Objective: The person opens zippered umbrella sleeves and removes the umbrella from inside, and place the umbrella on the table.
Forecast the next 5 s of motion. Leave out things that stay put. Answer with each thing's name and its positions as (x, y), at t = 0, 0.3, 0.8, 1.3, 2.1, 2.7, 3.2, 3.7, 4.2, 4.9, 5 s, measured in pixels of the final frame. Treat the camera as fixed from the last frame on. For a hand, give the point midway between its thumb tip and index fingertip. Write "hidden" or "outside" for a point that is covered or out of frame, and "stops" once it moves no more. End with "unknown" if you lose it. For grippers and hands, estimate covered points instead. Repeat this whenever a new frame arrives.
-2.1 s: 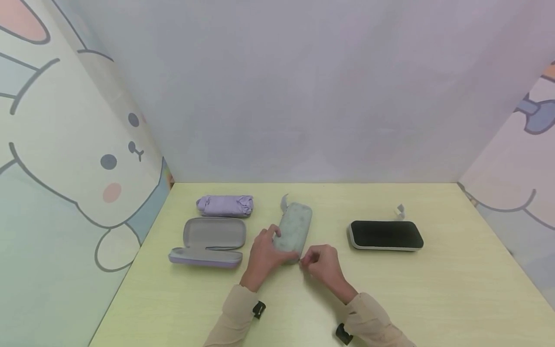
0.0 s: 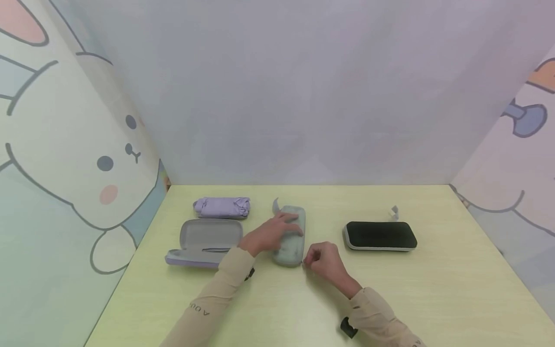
left hand: (287, 241) (287, 240) (288, 239) (289, 240) (290, 242) (280, 232) (278, 232) (279, 234) stops
right hand: (311, 267) (310, 268) (315, 266) (321, 266) (326, 266) (329, 261) (331, 260) (335, 259) stops

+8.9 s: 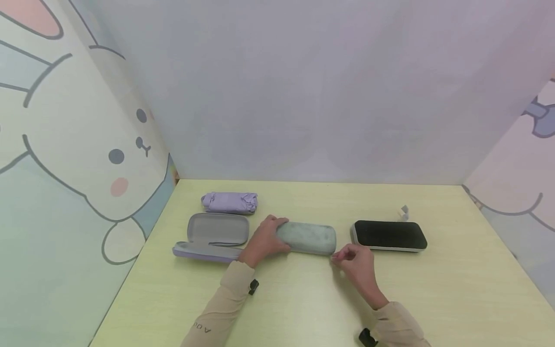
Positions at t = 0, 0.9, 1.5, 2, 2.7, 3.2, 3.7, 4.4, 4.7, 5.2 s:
right hand: (339, 263) (334, 264) (332, 263) (329, 263) (324, 263) (319, 263) (315, 262) (310, 260) (305, 259) (298, 256)

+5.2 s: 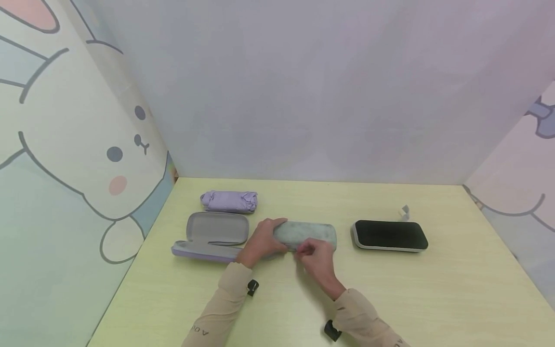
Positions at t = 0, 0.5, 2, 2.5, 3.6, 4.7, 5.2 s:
pale green zippered umbrella case: (304, 237) (305, 237) (306, 235) (304, 242) (303, 255) stops
left hand: (287, 237) (287, 237) (286, 236) (284, 243) (282, 281) stops
right hand: (299, 256) (296, 255) (302, 253) (329, 228) (322, 239) (320, 243) (319, 238)

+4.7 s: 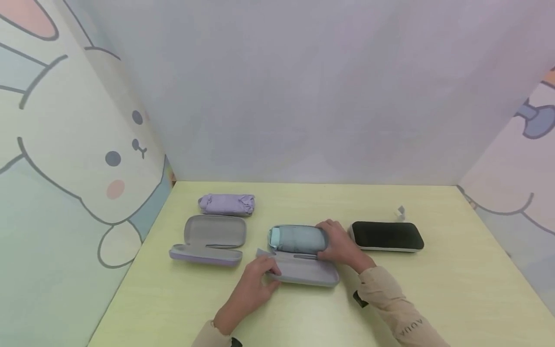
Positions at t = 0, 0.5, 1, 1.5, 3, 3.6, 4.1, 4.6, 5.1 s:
light blue folded umbrella: (299, 239) (300, 237) (301, 236) (304, 234) (298, 202) (296, 205) stops
left hand: (278, 285) (279, 282) (280, 282) (279, 281) (277, 280) (274, 279) (279, 275) (295, 250) (315, 239)
right hand: (317, 244) (316, 239) (319, 242) (325, 239) (315, 206) (312, 210) (312, 209) (320, 198) (346, 191)

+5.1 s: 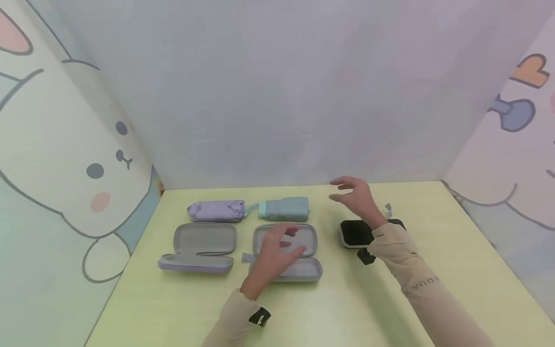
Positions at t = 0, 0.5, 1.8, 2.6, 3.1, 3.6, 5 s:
left hand: (304, 240) (334, 237) (357, 234) (362, 236) stops
right hand: (333, 191) (368, 189) (409, 217) (401, 221) stops

